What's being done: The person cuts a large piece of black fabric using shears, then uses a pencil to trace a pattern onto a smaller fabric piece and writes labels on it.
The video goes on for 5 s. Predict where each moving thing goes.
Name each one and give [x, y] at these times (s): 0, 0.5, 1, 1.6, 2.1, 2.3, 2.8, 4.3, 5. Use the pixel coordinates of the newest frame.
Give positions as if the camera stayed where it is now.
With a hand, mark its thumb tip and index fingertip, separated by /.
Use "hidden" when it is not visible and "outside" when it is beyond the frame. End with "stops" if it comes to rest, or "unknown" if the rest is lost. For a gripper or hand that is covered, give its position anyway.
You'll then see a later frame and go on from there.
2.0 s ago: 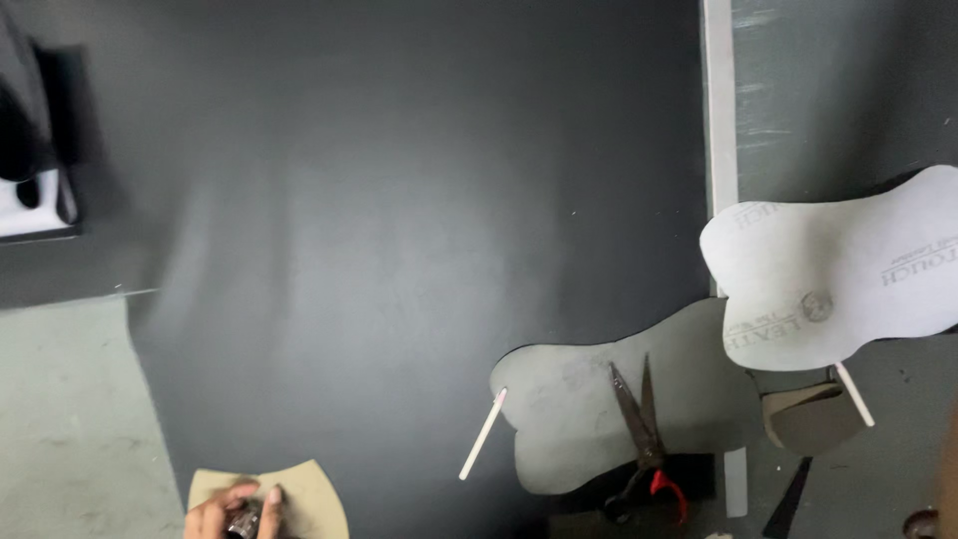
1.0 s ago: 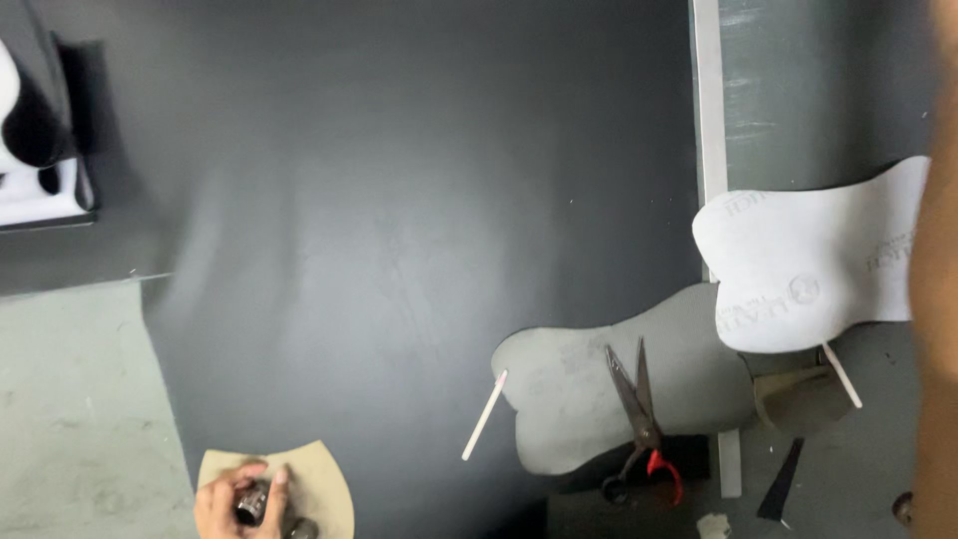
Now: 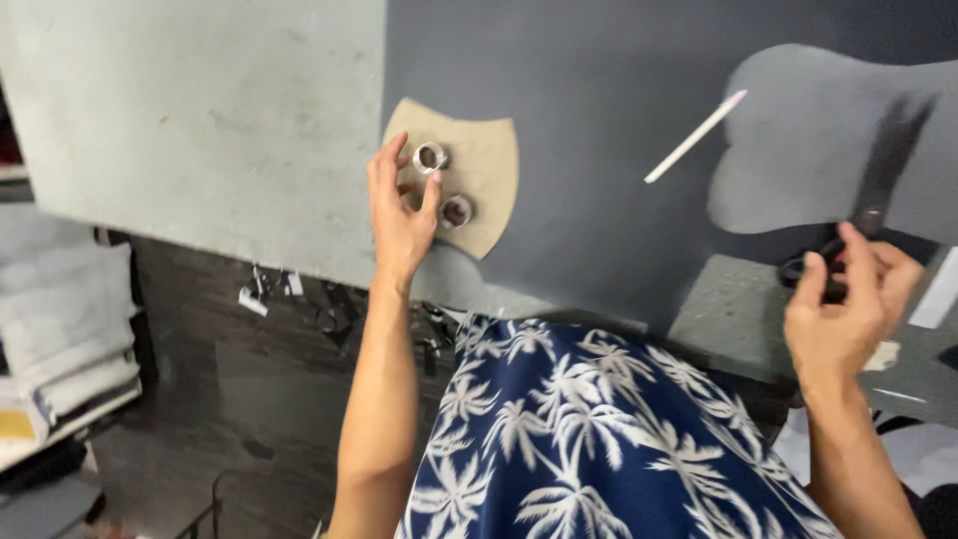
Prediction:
red and black handled shears: [865, 217] [836, 281] [557, 405] [509, 384] [503, 370] [503, 368] [507, 362] [520, 357] [531, 349]
left hand: [436, 178]/[404, 135] [294, 179]/[289, 158] [511, 240]/[521, 197] [548, 298]/[590, 230] [541, 298]/[579, 226] [540, 300]/[579, 227] [540, 295]/[579, 224] [537, 301]/[579, 225] [534, 300]/[579, 221]
right hand: [815, 260]/[844, 236] [818, 338]/[820, 330] [529, 455]/[538, 431] [449, 419]/[467, 401] [439, 395]/[458, 387] [437, 394]/[457, 385] [440, 391]/[461, 380] [456, 384]/[476, 372] [473, 380]/[492, 366]

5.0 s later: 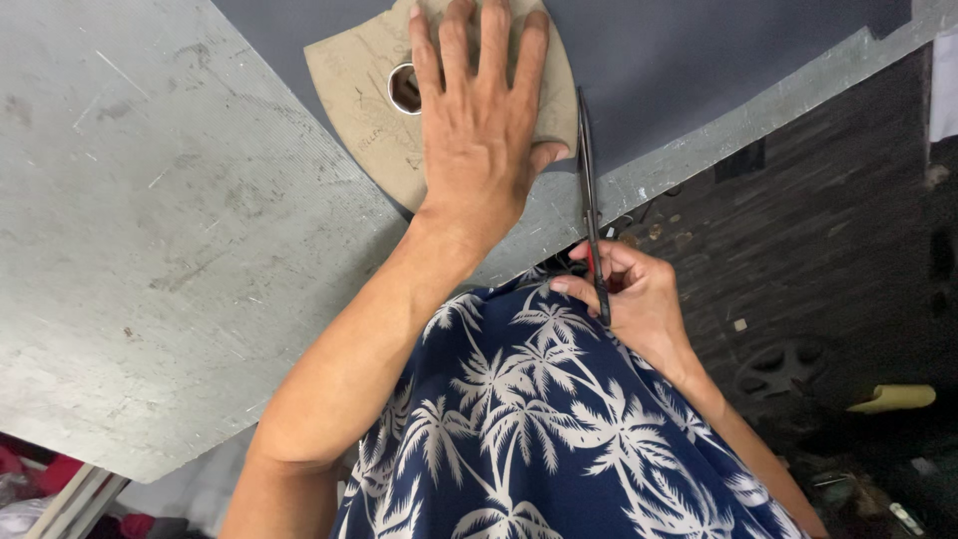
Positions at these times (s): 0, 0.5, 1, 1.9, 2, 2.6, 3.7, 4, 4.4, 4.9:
red and black handled shears: [591, 213] [594, 196] [597, 188] [602, 168] [602, 167] [608, 153] [605, 124] [610, 117] [610, 107] [610, 90]
left hand: [558, 154]/[534, 9] [552, 157]/[529, 11] [538, 150]/[527, 14] [533, 155]/[521, 20] [531, 154]/[519, 19] [533, 155]/[499, 10] [531, 160]/[488, 15] [530, 159]/[491, 14] [531, 156]/[494, 15] [528, 156]/[490, 22]
right hand: [559, 285]/[568, 256] [563, 272]/[574, 244] [571, 266]/[578, 234] [579, 249]/[588, 216] [578, 249]/[587, 214] [588, 237]/[597, 202] [594, 213]/[604, 179] [598, 208]/[609, 172] [601, 200]/[611, 165] [607, 185]/[614, 150]

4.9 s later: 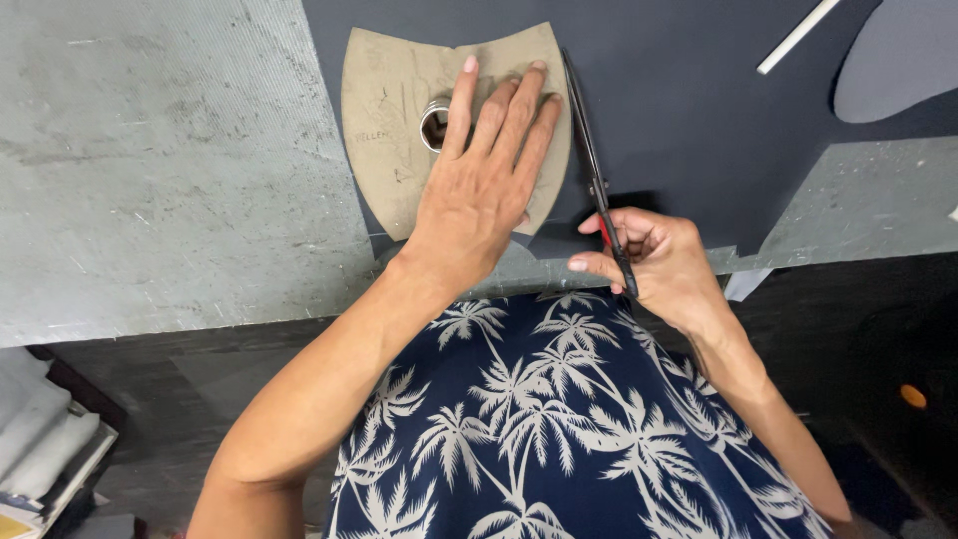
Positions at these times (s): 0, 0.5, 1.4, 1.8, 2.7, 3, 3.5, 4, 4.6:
red and black handled shears: [599, 187] [599, 177] [598, 170] [610, 180] [508, 44] [501, 34] [502, 30] [501, 31] [597, 51]
left hand: [517, 212]/[548, 91] [510, 210]/[540, 92] [507, 217]/[543, 105] [425, 141]/[389, 83] [324, 127]/[283, 101] [328, 165]/[274, 146] [334, 183]/[309, 181] stops
right hand: [573, 262]/[582, 235] [576, 253]/[583, 226] [579, 249]/[586, 225] [623, 258]/[611, 225] [490, 127]/[529, 90] [491, 126]/[529, 91] [484, 114]/[525, 76] [483, 114]/[522, 78] [583, 141]/[594, 111]

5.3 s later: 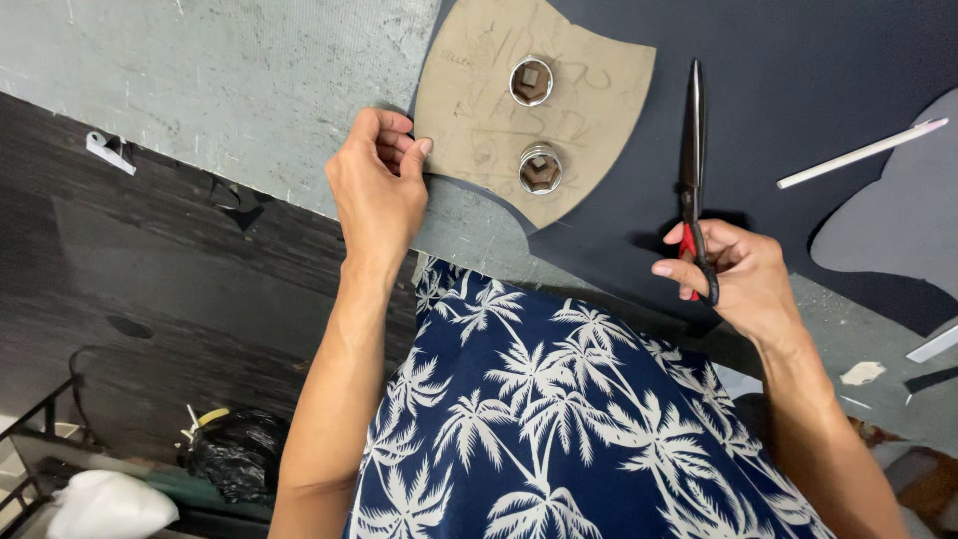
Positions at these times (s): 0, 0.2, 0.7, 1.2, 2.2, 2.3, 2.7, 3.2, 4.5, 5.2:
red and black handled shears: [692, 195] [684, 197] [677, 205] [679, 204] [737, 174] [754, 152] [776, 143] [764, 145] [673, 143] [601, 143]
left hand: [424, 140]/[408, 131] [421, 140]/[404, 131] [420, 142]/[404, 132] [424, 141]/[408, 130] [531, 134]/[480, 82] [540, 137]/[485, 79] [526, 158]/[495, 71] [520, 159]/[494, 67] [519, 161]/[491, 69] [519, 166]/[476, 58]
right hand: [659, 267]/[667, 242] [654, 270]/[661, 246] [651, 276]/[658, 250] [654, 276]/[660, 250] [760, 252]/[747, 214] [796, 236]/[779, 195] [822, 215]/[809, 179] [804, 216]/[781, 178] [685, 229]/[699, 188] [598, 228]/[619, 198]

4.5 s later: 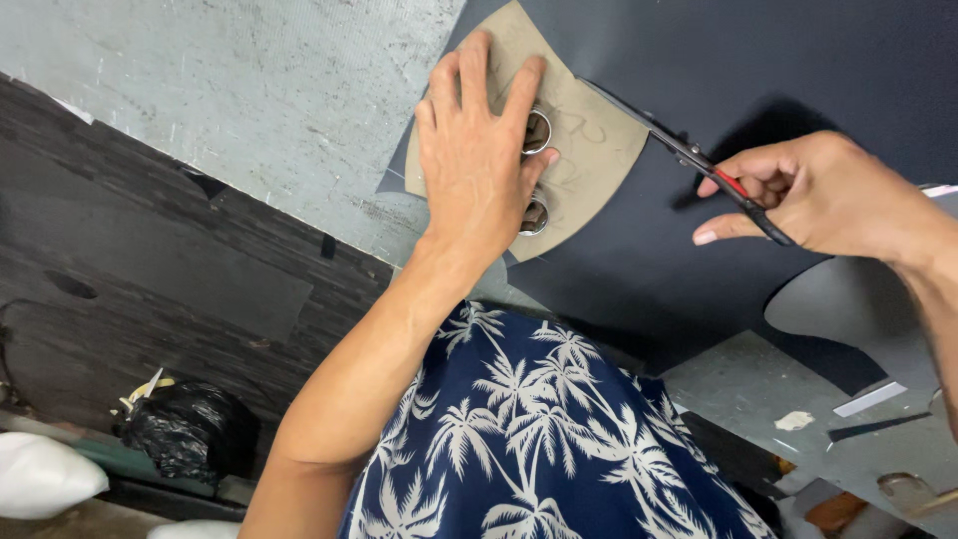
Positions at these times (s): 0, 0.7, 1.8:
red and black handled shears: [693, 156] [630, 150] [598, 116]
left hand: [546, 159]/[539, 63] [546, 165]/[527, 50] [545, 165]/[511, 38]
right hand: [698, 242]/[709, 201] [619, 236]/[638, 206] [577, 205]/[603, 173]

